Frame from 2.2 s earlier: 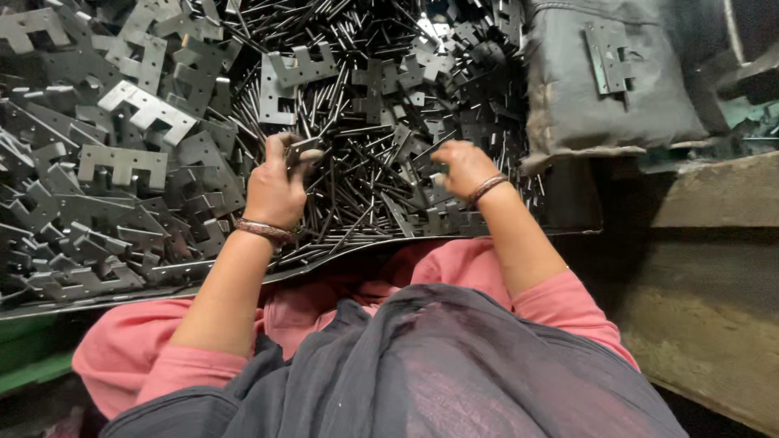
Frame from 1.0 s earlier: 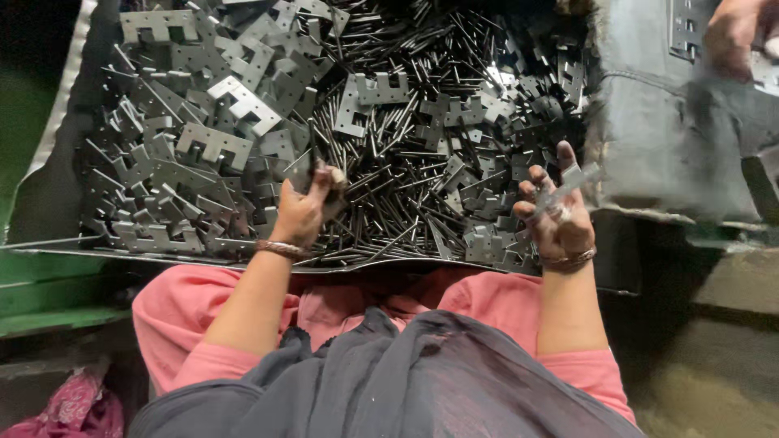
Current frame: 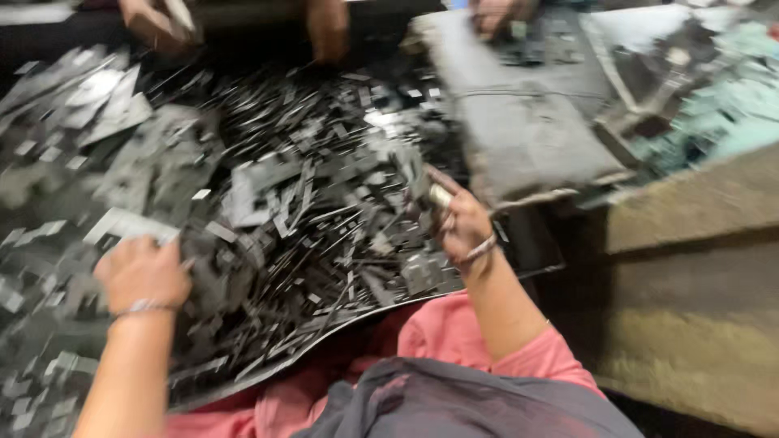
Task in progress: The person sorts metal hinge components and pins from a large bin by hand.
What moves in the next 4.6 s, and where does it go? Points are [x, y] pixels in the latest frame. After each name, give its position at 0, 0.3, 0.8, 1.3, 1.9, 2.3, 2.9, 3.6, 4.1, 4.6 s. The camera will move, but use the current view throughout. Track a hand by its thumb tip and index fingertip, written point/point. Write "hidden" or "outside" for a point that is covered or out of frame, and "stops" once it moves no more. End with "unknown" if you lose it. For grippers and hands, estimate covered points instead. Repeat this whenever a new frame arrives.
notched steel hinge leaf: [416, 180] [555, 72] [501, 123] [501, 123] [501, 123] [501, 123] hidden hidden hidden hidden
notched steel hinge leaf: [422, 183] [559, 73] [509, 122] [509, 122] [509, 122] [509, 122] hidden hidden hidden hidden
notched steel hinge leaf: hidden [214, 265] [257, 274] [180, 290] [279, 301] [264, 301] [318, 269] [487, 144] [487, 144] hidden
notched steel hinge leaf: hidden hidden [389, 239] [386, 266] [409, 208] [388, 243] [330, 269] [498, 140] [498, 140] hidden
notched steel hinge leaf: hidden hidden hidden hidden hidden hidden hidden hidden [161, 299] [279, 271]
left hand: [197, 265]/[179, 248] [203, 261]/[199, 234] [244, 272]/[247, 262] [190, 284]/[192, 259] [298, 306]/[275, 295] [280, 299]/[284, 293] [333, 293]/[320, 265] [258, 335]/[270, 307] [209, 285]/[189, 256] [285, 289]/[275, 281]
right hand: [438, 196]/[422, 170] [557, 105]/[564, 71] [415, 276]/[397, 255] [398, 265]/[392, 250] [421, 189]/[401, 185] [383, 227]/[379, 212] [354, 278]/[333, 248] [390, 206]/[386, 195] [364, 260]/[359, 247] [375, 258]/[371, 247]

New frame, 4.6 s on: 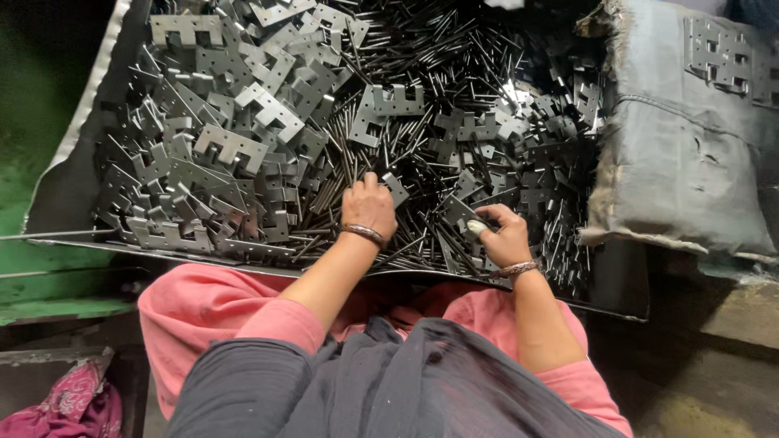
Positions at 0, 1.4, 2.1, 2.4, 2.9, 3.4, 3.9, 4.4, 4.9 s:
notched steel hinge leaf: [391, 190] [725, 161] [715, 188] hidden hidden hidden hidden hidden hidden
notched steel hinge leaf: [465, 217] [728, 165] [728, 190] hidden hidden hidden hidden hidden hidden
notched steel hinge leaf: [366, 118] [351, 107] [275, 162] [376, 163] [376, 155] [300, 190] [467, 214] [757, 184] [715, 192]
notched steel hinge leaf: hidden hidden [468, 166] [421, 186] [422, 199] [450, 183] [474, 218] [770, 189] [730, 194]
notched steel hinge leaf: hidden hidden hidden hidden hidden hidden hidden [264, 125] [307, 155]
left hand: [382, 208]/[377, 197] [373, 129]/[352, 110] [290, 180]/[283, 142] [382, 168]/[368, 160] [374, 171]/[363, 164] [315, 167]/[324, 155] [395, 206]/[382, 179] [287, 154]/[278, 140] [294, 188]/[286, 133]
right hand: [475, 225]/[478, 213] [712, 201]/[743, 160] [459, 173]/[466, 143] [425, 186]/[426, 172] [430, 211]/[426, 183] [458, 200]/[461, 161] [486, 216]/[471, 194] [748, 196]/[766, 170] [505, 221]/[499, 212]

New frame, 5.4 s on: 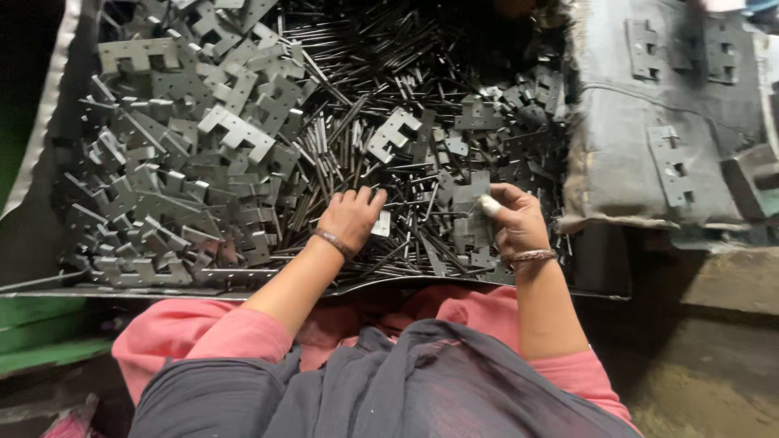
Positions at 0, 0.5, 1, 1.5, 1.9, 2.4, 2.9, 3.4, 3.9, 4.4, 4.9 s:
notched steel hinge leaf: [379, 223] [391, 223] [355, 256] [478, 185] [664, 133] [642, 149] [642, 149] [642, 149] hidden hidden hidden
notched steel hinge leaf: [471, 202] [472, 207] [406, 237] [485, 187] [670, 134] [653, 148] [653, 148] [653, 148] hidden hidden hidden
shiny steel hinge leaf: [236, 131] [236, 131] [236, 131] [236, 131] [229, 122] [304, 181] [246, 172] [308, 168] [305, 190] [360, 224] [502, 158]
notched steel hinge leaf: hidden hidden hidden hidden hidden [452, 170] [444, 204] [409, 208] [409, 201] [387, 216] [507, 164]
left hand: [368, 213]/[378, 194] [368, 214]/[378, 193] [376, 241]/[385, 217] [340, 160]/[325, 157] [278, 154]/[276, 142] [291, 182]/[279, 145] [252, 204]/[236, 185] [322, 181]/[296, 171] [294, 211]/[286, 193] [340, 206]/[366, 193] [250, 212]/[224, 178]
right hand: [486, 203]/[485, 193] [484, 210]/[478, 200] [432, 241]/[414, 245] [507, 191]/[504, 162] [647, 155]/[657, 128] [452, 205]/[439, 172] [454, 218]/[445, 205] [422, 228]/[423, 202] [430, 216]/[427, 198] [399, 236]/[393, 206] [520, 190]/[516, 158]

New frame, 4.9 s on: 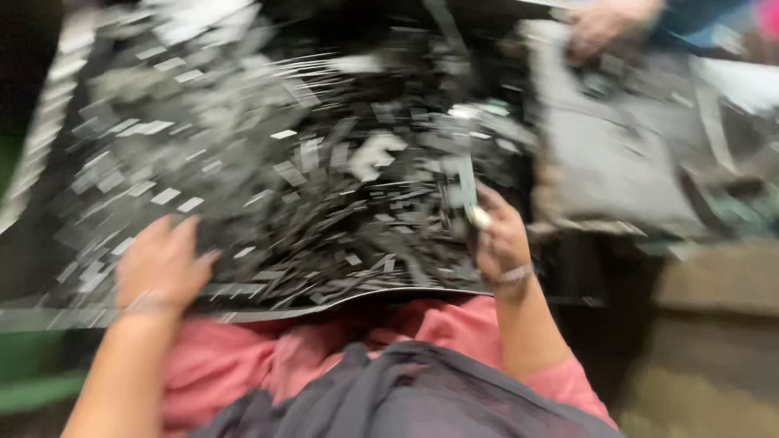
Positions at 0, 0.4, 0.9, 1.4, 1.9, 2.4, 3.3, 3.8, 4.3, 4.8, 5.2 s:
shiny steel hinge leaf: [464, 185] [629, 140] [576, 157] hidden hidden hidden hidden hidden hidden hidden hidden
notched steel hinge leaf: [469, 190] [633, 144] [589, 158] hidden hidden hidden hidden hidden hidden hidden hidden
notched steel hinge leaf: hidden [223, 223] [306, 226] [206, 237] [323, 274] [312, 247] [381, 236] [592, 150] [571, 168] stops
notched steel hinge leaf: hidden hidden hidden [433, 223] [382, 216] [436, 213] [388, 236] [598, 150] [582, 166] stops
notched steel hinge leaf: hidden hidden hidden hidden hidden hidden hidden [285, 223] [222, 222] [270, 243] [218, 278]
notched steel hinge leaf: hidden hidden hidden hidden hidden hidden hidden hidden [354, 221] [358, 220] [372, 214]
left hand: [227, 255]/[201, 224] [227, 250]/[225, 228] [293, 226]/[296, 218] [248, 254]/[227, 212] [315, 267]/[319, 263] [301, 257]/[303, 248] [373, 261]/[359, 223] [282, 233]/[284, 225] [269, 211]/[255, 190] [277, 247]/[269, 234] [246, 231]/[254, 222]
right hand: [479, 212]/[473, 183] [624, 174]/[635, 137] [446, 247]/[439, 227] [443, 232]/[441, 212] [402, 213]/[399, 202] [444, 206]/[435, 200] [413, 229]/[404, 207] [573, 161]/[588, 128] [383, 251]/[377, 223] [401, 240]/[385, 216] [396, 226]/[389, 206]

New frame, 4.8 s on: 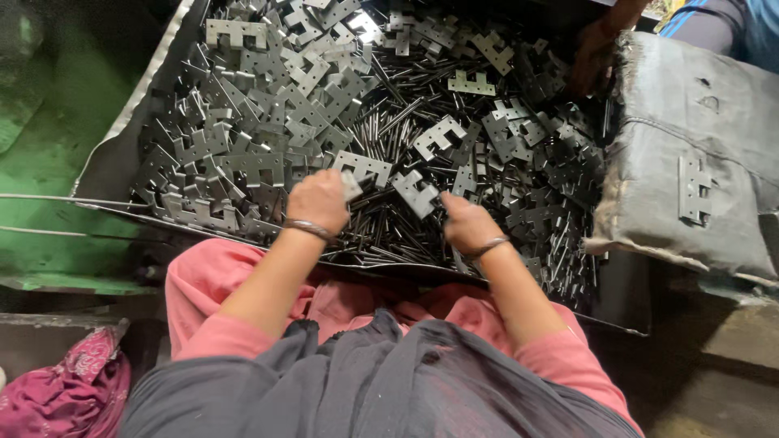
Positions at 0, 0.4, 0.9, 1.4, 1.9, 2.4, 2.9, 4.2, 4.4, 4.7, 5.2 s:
notched steel hinge leaf: [347, 186] [308, 200] [584, 191] [716, 177] [689, 193] hidden hidden hidden hidden hidden hidden
notched steel hinge leaf: [416, 192] [438, 187] [523, 203] [719, 180] [698, 194] hidden hidden hidden hidden hidden hidden
notched steel hinge leaf: hidden hidden hidden [350, 153] [322, 159] [396, 178] [392, 215] [683, 174] stops
notched steel hinge leaf: hidden hidden hidden hidden [469, 175] [464, 212] [435, 196] [695, 175] stops
shiny steel hinge leaf: [438, 136] [438, 136] [438, 136] [438, 136] [438, 136] [438, 136] [438, 136] [452, 131] [466, 136] hidden hidden
notched steel hinge leaf: hidden hidden hidden hidden hidden hidden hidden [380, 165] [349, 166] [315, 158] [353, 171]
left hand: [334, 199]/[330, 185] [315, 175]/[324, 169] [424, 192]/[422, 176] [359, 184]/[359, 179] [326, 174]/[332, 123] [388, 176]/[390, 170] [379, 184]/[403, 182] [372, 179]/[357, 174] [342, 178]/[337, 175] [303, 150]/[320, 149] [349, 189]/[351, 175]
right hand: [452, 222]/[443, 195] [453, 207]/[452, 186] [503, 213]/[501, 183] [673, 195]/[688, 172] [450, 198]/[465, 181] [474, 217]/[471, 198] [445, 217]/[447, 183] [441, 157]/[420, 127] [450, 163]/[434, 146] [441, 203]/[431, 163] [422, 219]/[424, 171]

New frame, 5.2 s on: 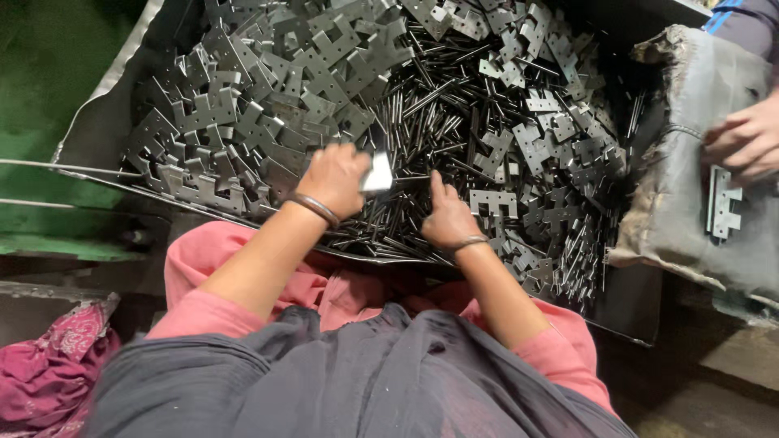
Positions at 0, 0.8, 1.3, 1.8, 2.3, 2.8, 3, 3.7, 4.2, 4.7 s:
notched steel hinge leaf: [375, 172] [389, 213] [477, 189] [696, 203] [720, 220] stops
notched steel hinge leaf: [436, 201] [491, 208] [493, 193] [711, 206] [739, 225] stops
notched steel hinge leaf: hidden hidden hidden [473, 174] [401, 151] [430, 199] [424, 192] [464, 198] outside [765, 214]
notched steel hinge leaf: hidden hidden hidden hidden [534, 222] [556, 204] [518, 191] [475, 200] outside outside
notched steel hinge leaf: hidden hidden hidden hidden hidden hidden hidden hidden [298, 162] [357, 156]
left hand: [363, 183]/[366, 169] [385, 209]/[388, 206] [480, 180]/[497, 184] [473, 222]/[483, 204] [426, 167]/[430, 139] [419, 195]/[428, 188] [425, 179]/[437, 173] [473, 219]/[465, 200] [302, 171]/[302, 151] [336, 131]/[349, 135]
right hand: [433, 218]/[440, 168] [496, 206]/[499, 181] [511, 217]/[522, 182] [678, 221]/[694, 195] [546, 230]/[543, 210] [573, 224]/[583, 224] [524, 222]/[548, 204] [487, 229]/[492, 205] outside [546, 276]/[568, 235]

